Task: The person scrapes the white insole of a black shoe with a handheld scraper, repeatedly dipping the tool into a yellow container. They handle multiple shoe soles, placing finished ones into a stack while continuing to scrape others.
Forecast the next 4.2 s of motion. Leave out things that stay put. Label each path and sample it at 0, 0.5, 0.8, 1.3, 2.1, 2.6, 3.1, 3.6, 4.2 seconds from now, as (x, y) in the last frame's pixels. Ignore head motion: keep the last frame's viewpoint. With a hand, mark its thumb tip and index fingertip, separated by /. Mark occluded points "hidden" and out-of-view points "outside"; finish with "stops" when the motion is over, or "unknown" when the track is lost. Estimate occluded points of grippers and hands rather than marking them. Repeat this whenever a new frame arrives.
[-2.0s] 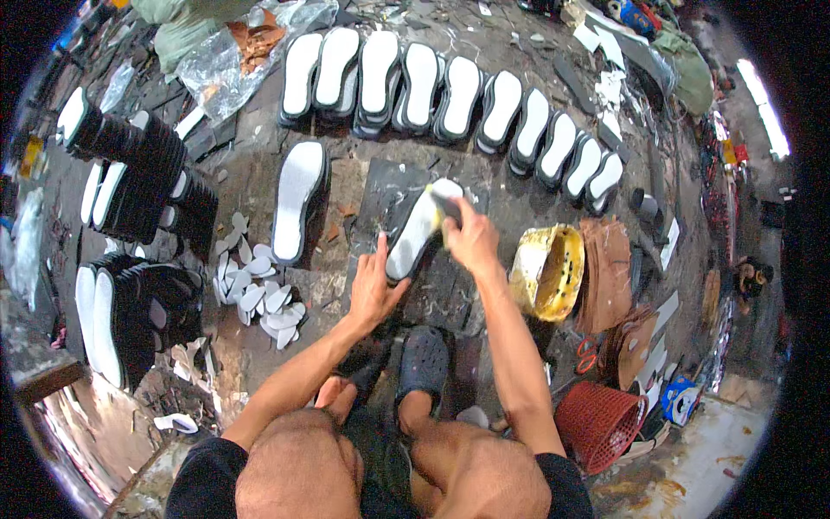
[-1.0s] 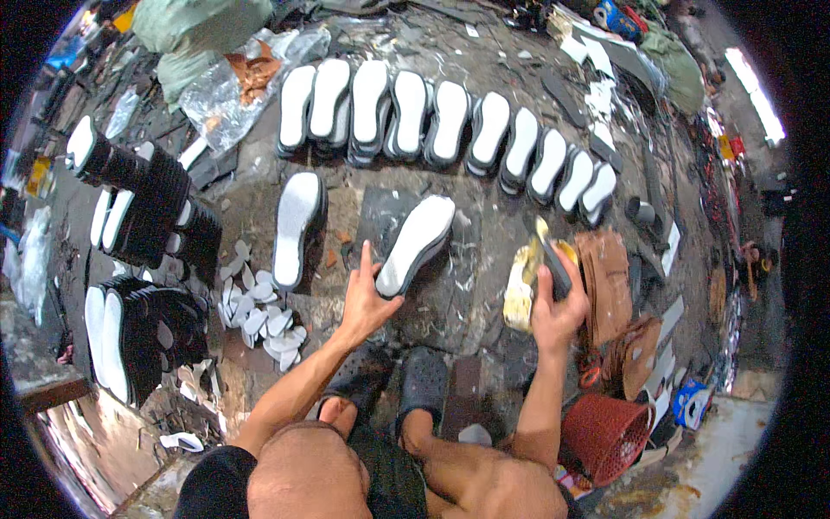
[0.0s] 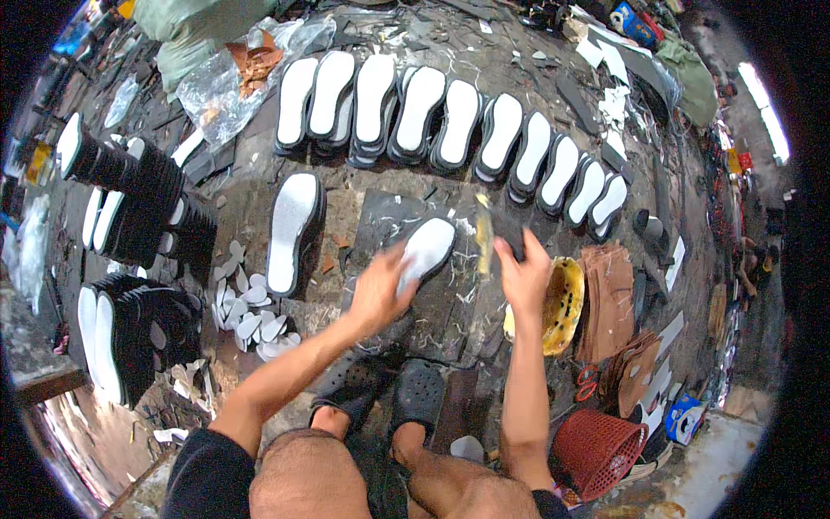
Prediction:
dark handheld glue scraper: (498, 234) (375, 265) (383, 296) (430, 239) (423, 322) (570, 320) (586, 332) (609, 313) (602, 337)
black sole with white insole: (421, 256) (413, 265) (413, 265) (404, 272) (412, 275) (462, 135) (469, 119) stops
black sole with white insole: (292, 231) (292, 231) (292, 231) (292, 231) (292, 231) (292, 231) (292, 231) (322, 230) (444, 272)
left hand: (412, 285)/(412, 254) (353, 327)/(361, 308) (317, 296)/(309, 276) (395, 324)/(375, 274) (371, 312)/(350, 271) (450, 205)/(413, 145) (397, 214)/(387, 181) (323, 255)/(284, 219) (448, 305)/(412, 250)
right hand: (494, 241)/(507, 227) (394, 271)/(387, 266) (407, 317)/(400, 300) (444, 249)/(428, 251) (446, 339)/(433, 318) (566, 321)/(578, 306) (587, 339)/(609, 325) (610, 315)/(631, 307) (609, 339)/(625, 322)

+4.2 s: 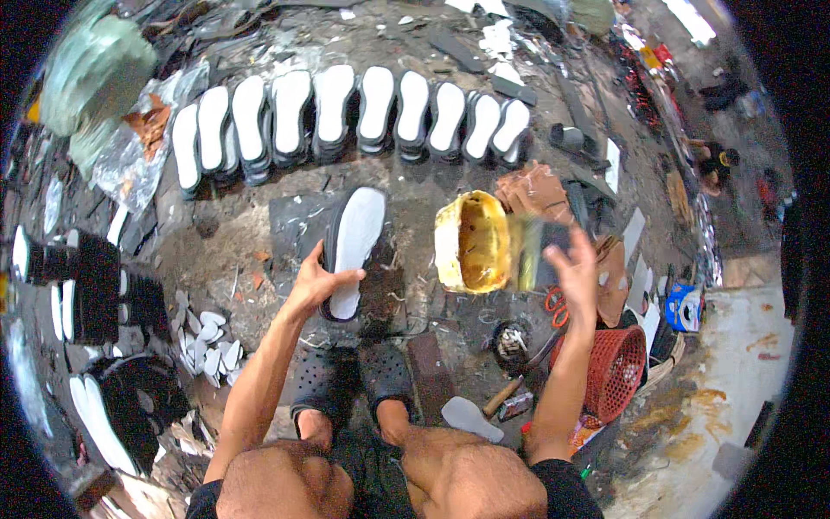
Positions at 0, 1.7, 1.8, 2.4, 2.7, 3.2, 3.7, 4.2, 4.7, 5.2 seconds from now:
dark handheld glue scraper: (538, 253) (324, 229) (315, 244) (361, 212) (377, 207) (369, 232) (335, 282) (484, 244) (501, 245) (385, 190)
black sole with white insole: (354, 249) (346, 259) (342, 260) (347, 247) (347, 248) (347, 229) (347, 231) (349, 230) (371, 93) (375, 99)
left hand: (366, 277)/(323, 241) (337, 316)/(325, 292) (319, 313)/(307, 291) (356, 309)/(306, 262) (353, 311)/(302, 263) (352, 289)/(300, 242) (310, 305)/(280, 279) (350, 289)/(302, 236) (375, 138)/(355, 94) (350, 310)/(335, 283)
right hand: (546, 252)/(556, 230) (349, 222)/(334, 213) (338, 241)/(322, 234) (393, 209)/(363, 204) (396, 207)/(375, 205) (373, 240)/(374, 217) (360, 281)/(338, 277) (483, 256)/(487, 236) (498, 252)/(509, 233) (392, 193)/(399, 162)

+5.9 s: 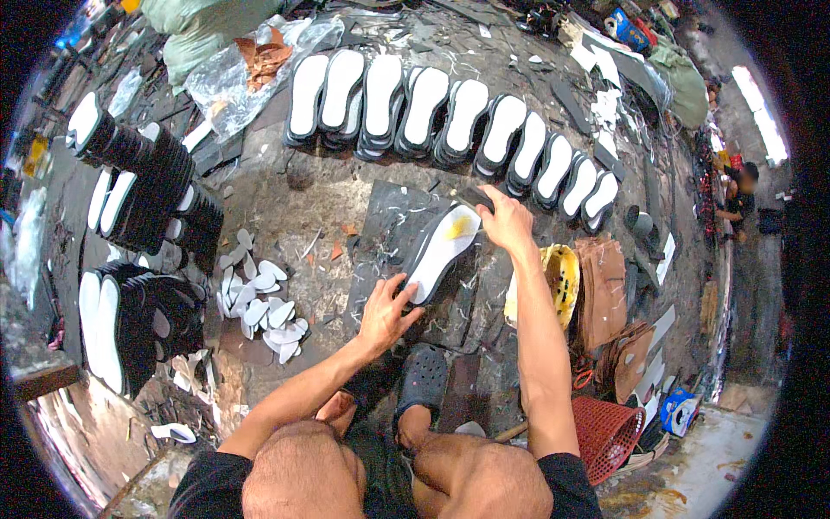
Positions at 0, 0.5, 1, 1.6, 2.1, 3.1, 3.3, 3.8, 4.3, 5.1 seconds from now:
dark handheld glue scraper: (476, 199) (367, 311) (452, 228) (457, 254) (398, 316) (585, 311) (549, 267) (417, 209) (414, 226) (445, 229)
black sole with white insole: (441, 252) (441, 253) (434, 255) (436, 244) (441, 248) (537, 145) stops
black sole with white insole: hidden hidden hidden hidden hidden (469, 263) (469, 263) (434, 263) (429, 263) (427, 256)
left hand: (418, 313)/(414, 284) (311, 259)/(300, 238) (414, 313)/(398, 259) (409, 303)/(390, 249) (351, 262)/(344, 234) (521, 192)/(515, 147) (421, 242)/(421, 215) (404, 317)/(404, 291) (402, 302)/(398, 282) (410, 313)/(389, 259)
right hand: (465, 212)/(466, 195) (399, 316)/(384, 302) (474, 228)/(457, 224) (461, 252)/(469, 230) (421, 327)/(402, 315) (579, 315)/(591, 302) (546, 274)/(569, 248) (423, 224)/(415, 212) (428, 239)/(423, 226) (465, 229)/(449, 226)

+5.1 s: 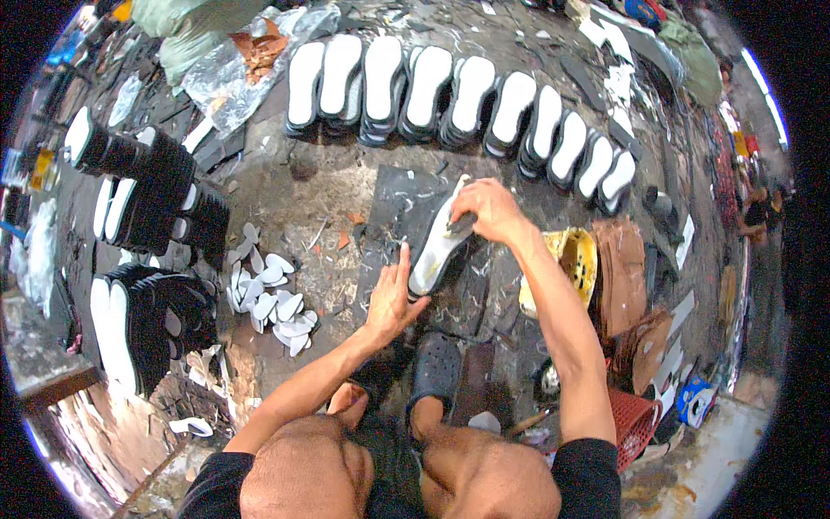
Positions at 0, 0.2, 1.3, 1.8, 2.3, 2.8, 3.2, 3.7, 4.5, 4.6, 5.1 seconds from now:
dark handheld glue scraper: (459, 213) (461, 228) (608, 314) (623, 299) (623, 321) (538, 220) (451, 192) (459, 201) (459, 205) (461, 214) (465, 230)
black sole with white insole: (438, 243) (442, 243) (446, 215) (530, 142) (573, 140) stops
left hand: (424, 301)/(400, 246) (423, 300)/(399, 246) (419, 274)/(390, 211) (498, 209)/(475, 135) (560, 201)/(559, 155) (424, 297)/(411, 254) (423, 312)/(419, 279) (423, 299)/(418, 280) (424, 303)/(402, 249) (424, 301)/(402, 250) (427, 293)/(402, 242)
right hand: (480, 213)/(463, 209) (476, 240)/(458, 226) (605, 320)/(617, 303) (616, 305)/(629, 290) (619, 328)/(633, 313) (539, 229)/(550, 208) (453, 207)/(451, 192) (463, 217)/(459, 199) (477, 209)/(457, 208) (477, 213)/(458, 211) (461, 246)/(461, 225)

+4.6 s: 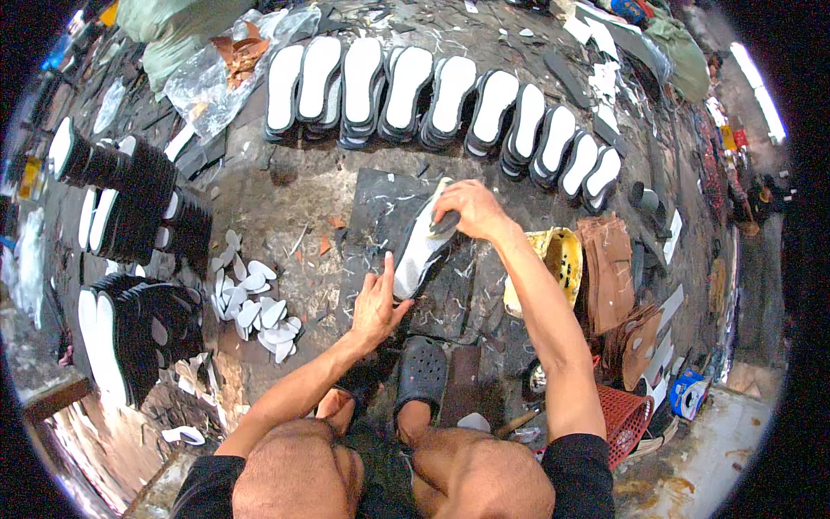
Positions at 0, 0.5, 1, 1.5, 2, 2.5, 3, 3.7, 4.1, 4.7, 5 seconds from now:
dark handheld glue scraper: (444, 215) (448, 231) (420, 270) (398, 279) (466, 296) (603, 318) (602, 311) (399, 217) (362, 311) (430, 224) (451, 226)
black sole with white insole: (421, 247) (426, 239) (424, 235) (421, 235) (421, 235) (555, 153) (581, 158) stops
black sole with white insole: (414, 288) (414, 288) (414, 288) (414, 288) (414, 288) (414, 288) (414, 288) (408, 261) (422, 251) (411, 257) (418, 254)
left hand: (409, 304)/(385, 253) (411, 295)/(384, 245) (404, 300)/(379, 250) (379, 292)/(363, 248) (376, 279)/(358, 241) (529, 215)/(521, 143) (524, 239)/(536, 209) (382, 322)/(391, 301) (301, 274)/(298, 256) (396, 312)/(378, 260) (398, 307)/(383, 261)
right hand: (460, 214)/(441, 212) (445, 247)/(444, 227) (428, 286)/(431, 265) (421, 284)/(401, 276) (480, 319)/(478, 300) (602, 325)/(615, 321) (594, 316)/(607, 307) (418, 225)/(415, 213) (391, 307)/(384, 297) (446, 227)/(433, 226) (464, 244)/(456, 226)

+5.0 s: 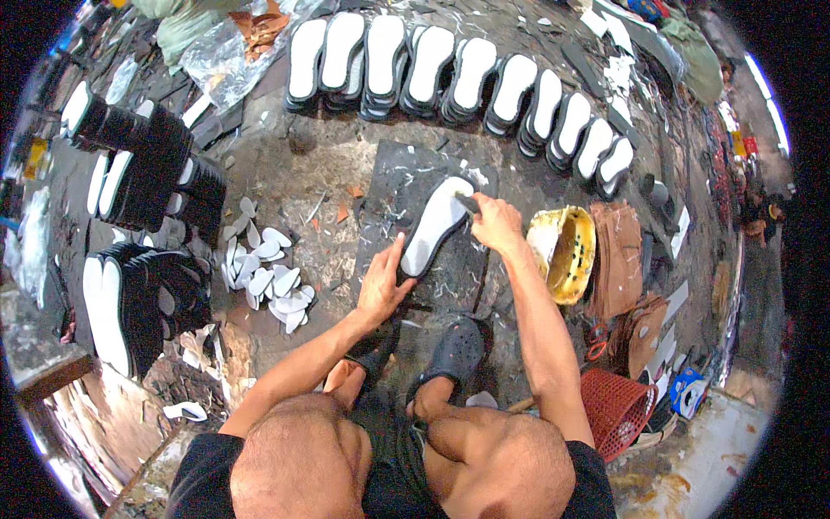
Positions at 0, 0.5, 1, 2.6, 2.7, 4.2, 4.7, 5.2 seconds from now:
dark handheld glue scraper: (466, 202) (420, 282) (405, 275) (604, 313) (607, 313) outside (106, 82) (165, 2)
black sole with white insole: (434, 226) (435, 223) (435, 223) (626, 142) (625, 143) (629, 207) (629, 207) hidden
stack of black soles with white insoles: (83, 112) (83, 112) (83, 112) hidden hidden (123, 84) (97, 117) (109, 147)
left hand: (411, 281)/(399, 233) (357, 263)/(356, 240) (352, 254)/(348, 235) (612, 178)/(598, 126) (612, 180)/(600, 131) (95, 81)/(108, 108) (85, 109)/(100, 103) (80, 166)/(103, 130)
right hand: (478, 220)/(471, 202) (442, 286)/(430, 270) (434, 281)/(425, 265) (602, 317)/(610, 310) (606, 320)/(613, 313) outside (119, 60)/(107, 78) outside

